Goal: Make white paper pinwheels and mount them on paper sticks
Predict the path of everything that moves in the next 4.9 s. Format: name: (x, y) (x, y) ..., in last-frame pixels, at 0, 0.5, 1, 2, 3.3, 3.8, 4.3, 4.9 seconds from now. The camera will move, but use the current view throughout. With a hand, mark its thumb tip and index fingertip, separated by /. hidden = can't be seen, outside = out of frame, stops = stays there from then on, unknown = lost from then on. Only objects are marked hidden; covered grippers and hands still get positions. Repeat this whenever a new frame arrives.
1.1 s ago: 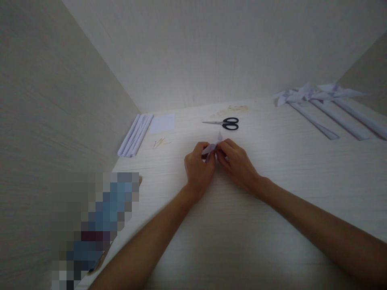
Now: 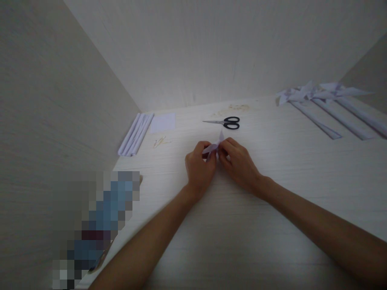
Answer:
right hand: (220, 151)/(219, 157) (222, 152)/(221, 158) (225, 154)/(218, 154) (225, 147)/(223, 148) (226, 150)/(227, 153) (226, 147)/(228, 148) stops

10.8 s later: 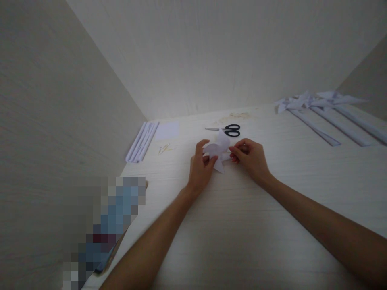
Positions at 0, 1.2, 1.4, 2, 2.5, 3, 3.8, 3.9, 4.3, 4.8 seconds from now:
wooden toothpick: (229, 150) (227, 150) (227, 150) (227, 151) (226, 152) (226, 152) (219, 156) stops
left hand: (218, 157)/(209, 141) (215, 159)/(214, 138) (216, 157)/(217, 140) (214, 157)/(220, 152) (218, 157)/(222, 156) (218, 157)/(222, 156) (213, 155)/(216, 155) stops
right hand: (229, 148)/(234, 151) (227, 148)/(233, 152) (227, 148)/(232, 152) (227, 148)/(232, 152) (226, 149)/(232, 152) (226, 149)/(231, 153) (221, 159)/(221, 160) (221, 160)/(221, 161) (222, 156)/(222, 159) (223, 155)/(222, 157)

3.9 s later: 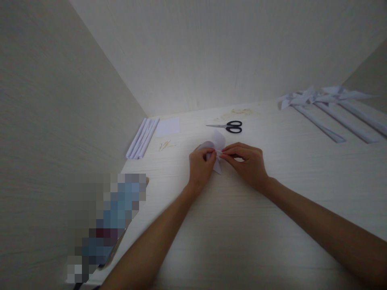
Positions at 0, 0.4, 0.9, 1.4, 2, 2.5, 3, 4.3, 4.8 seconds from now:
right hand: (222, 156)/(222, 158) (223, 153)/(223, 156) (224, 152)/(224, 154) (225, 152)/(222, 155) (226, 153)/(223, 159) (226, 154)/(223, 161) (224, 153)/(224, 157) (224, 152)/(225, 154) (226, 148)/(226, 149)

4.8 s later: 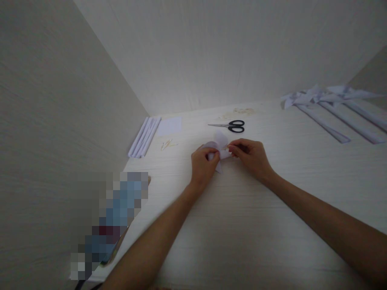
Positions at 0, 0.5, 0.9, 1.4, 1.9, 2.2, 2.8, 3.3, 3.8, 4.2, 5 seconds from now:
left hand: (218, 152)/(220, 153) (218, 152)/(221, 151) (219, 154)/(222, 151) (212, 148)/(220, 144) (214, 152)/(215, 152) (215, 153)/(216, 153) (214, 152)/(216, 152) (215, 152)/(216, 152) (209, 149)/(212, 146) (200, 151)/(203, 150) (211, 156)/(216, 152)

